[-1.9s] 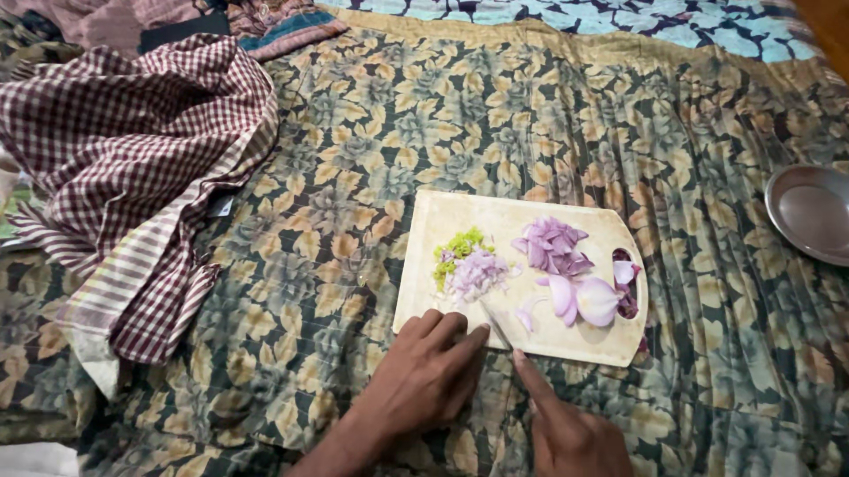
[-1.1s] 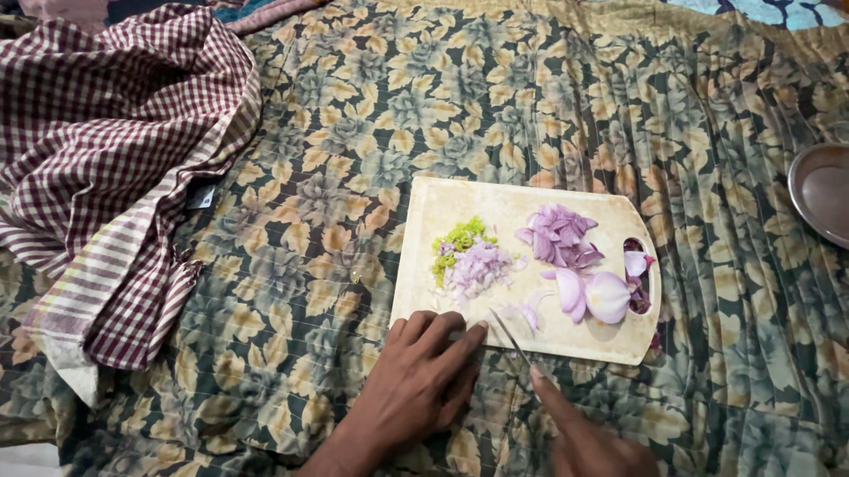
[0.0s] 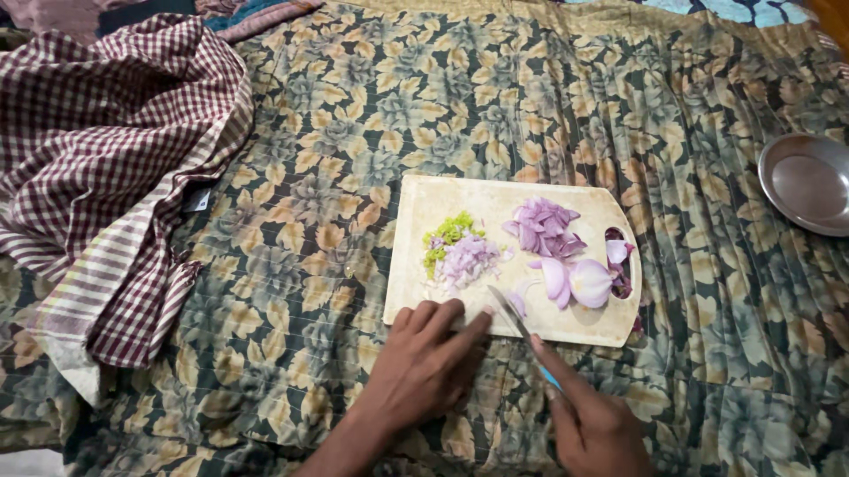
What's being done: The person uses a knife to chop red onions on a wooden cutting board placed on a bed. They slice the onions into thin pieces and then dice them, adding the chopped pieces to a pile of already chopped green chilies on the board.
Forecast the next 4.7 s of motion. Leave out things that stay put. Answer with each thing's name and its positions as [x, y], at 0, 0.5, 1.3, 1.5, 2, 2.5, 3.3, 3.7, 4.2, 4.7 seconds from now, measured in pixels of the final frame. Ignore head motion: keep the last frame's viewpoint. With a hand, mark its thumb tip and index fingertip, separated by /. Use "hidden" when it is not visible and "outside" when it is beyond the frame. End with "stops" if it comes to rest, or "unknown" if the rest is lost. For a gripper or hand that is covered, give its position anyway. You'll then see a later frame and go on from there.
small knife with blue handle: [528, 337] [561, 337] [560, 324] [554, 325] [545, 340] [520, 340] [521, 343] [523, 355] [529, 341] [507, 340]
thin red onion strips: [517, 301] [517, 301] hidden hidden hidden [495, 287] [487, 286] [486, 290] [482, 288] [478, 287]
left hand: [477, 359]/[484, 311] [481, 321]/[491, 283] [519, 328]/[516, 285] [517, 322]/[513, 288] [504, 314]/[496, 305] [500, 320]/[499, 307] [498, 318]/[492, 306] [495, 315]/[490, 307] [490, 321]/[487, 312] [488, 317]/[481, 310]
right hand: [554, 397]/[540, 335] [579, 383]/[571, 330] [575, 385]/[570, 325] [565, 384]/[558, 319] [555, 403]/[555, 342] [526, 416]/[526, 353] [537, 418]/[529, 354] [548, 432]/[529, 362] [546, 414]/[536, 344] [522, 415]/[516, 346]

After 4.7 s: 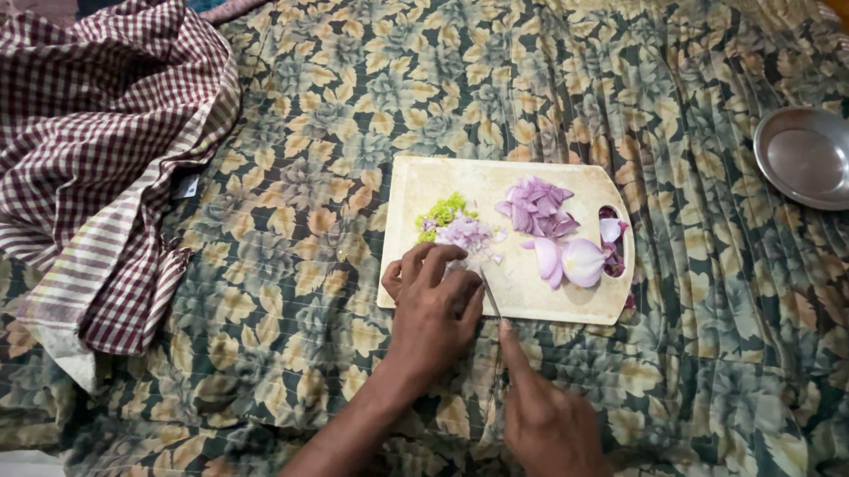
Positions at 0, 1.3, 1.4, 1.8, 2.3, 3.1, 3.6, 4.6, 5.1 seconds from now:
small knife with blue handle: [500, 317] [515, 322] [518, 317] [498, 326] [518, 330] [503, 330] [541, 320] [609, 282] [605, 284]
left hand: [481, 294]/[474, 287] [475, 299]/[474, 290] [475, 300]/[474, 288] [475, 299]/[470, 289] [473, 299]/[470, 289] [473, 289]/[472, 278] [471, 264]/[479, 259] [499, 271]/[503, 251] [487, 228]/[498, 220]
right hand: [516, 388]/[509, 322] [535, 394]/[526, 327] [540, 390]/[529, 321] [520, 397]/[507, 331] [544, 408]/[523, 335] [533, 403]/[513, 333] [580, 379]/[548, 318] [628, 348]/[626, 284] [620, 347]/[619, 289]

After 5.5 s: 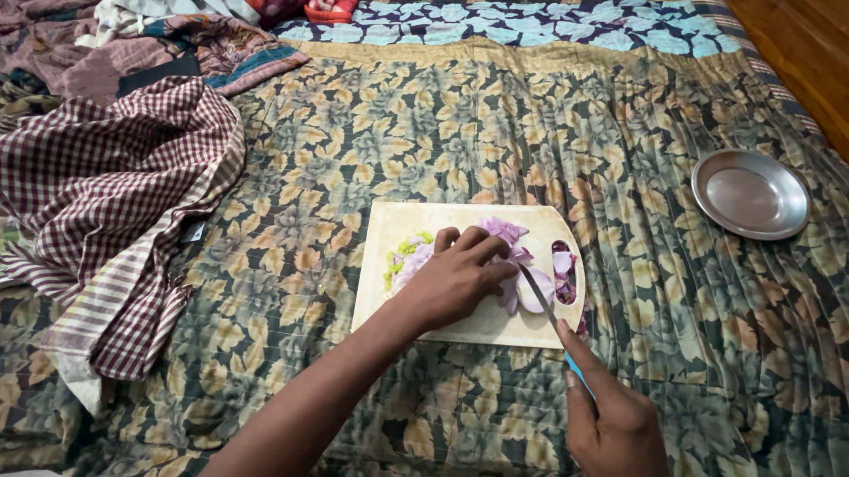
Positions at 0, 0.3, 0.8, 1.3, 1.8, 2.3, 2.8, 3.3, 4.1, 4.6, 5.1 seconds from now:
small knife with blue handle: [553, 318] [552, 320] [508, 337] [507, 339] [509, 337] [500, 339] [509, 339] [510, 346] [496, 340] [479, 339] [467, 337]
red onion wedge: [508, 290] [504, 288] [476, 305] [464, 309] [461, 310] [460, 313] [457, 306] [455, 309] [444, 302] [442, 306] [435, 309]
left hand: [498, 292]/[514, 272] [492, 295]/[493, 282] [458, 318]/[467, 300] [462, 327]/[460, 301] [456, 325]/[454, 307] [448, 324]/[458, 308] [450, 322]/[456, 302] [444, 332]/[450, 309] [438, 327]/[444, 295] [434, 319]/[441, 301] [432, 317]/[437, 305]
right hand: [571, 379]/[565, 326] [569, 375]/[563, 322] [535, 394]/[518, 339] [529, 394]/[514, 336] [529, 398]/[515, 337] [524, 399]/[509, 338] [526, 394]/[518, 339] [533, 396]/[520, 353] [513, 392]/[501, 343] [504, 397]/[488, 345] [496, 401]/[470, 342]

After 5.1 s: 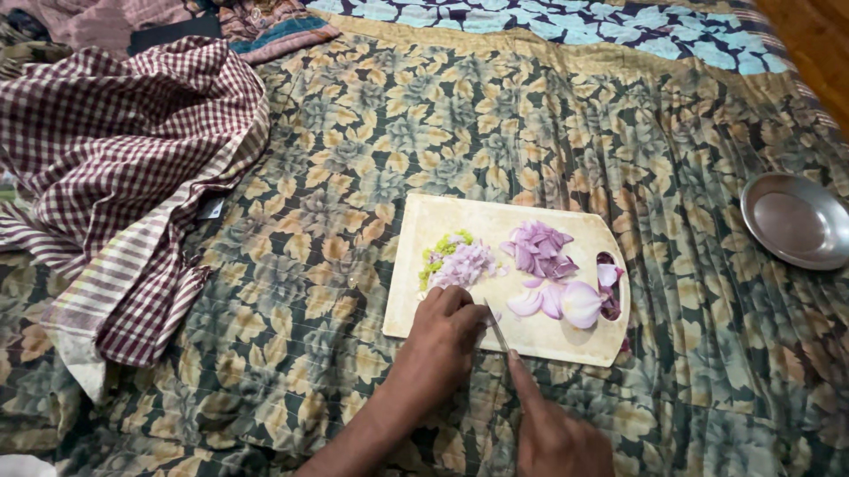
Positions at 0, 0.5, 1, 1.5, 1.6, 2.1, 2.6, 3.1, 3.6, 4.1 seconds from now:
small knife with blue handle: [507, 348] [521, 365] [526, 366] [508, 357] [504, 353] [493, 339] [504, 350] [495, 347] [506, 342] [490, 334]
right hand: [534, 417]/[513, 355] [539, 435]/[529, 378] [535, 420]/[542, 373] [527, 429]/[513, 359] [525, 428]/[513, 356] [506, 420]/[497, 339] [524, 429]/[512, 357] [510, 426]/[502, 351] [522, 418]/[513, 339] [512, 413]/[498, 336]

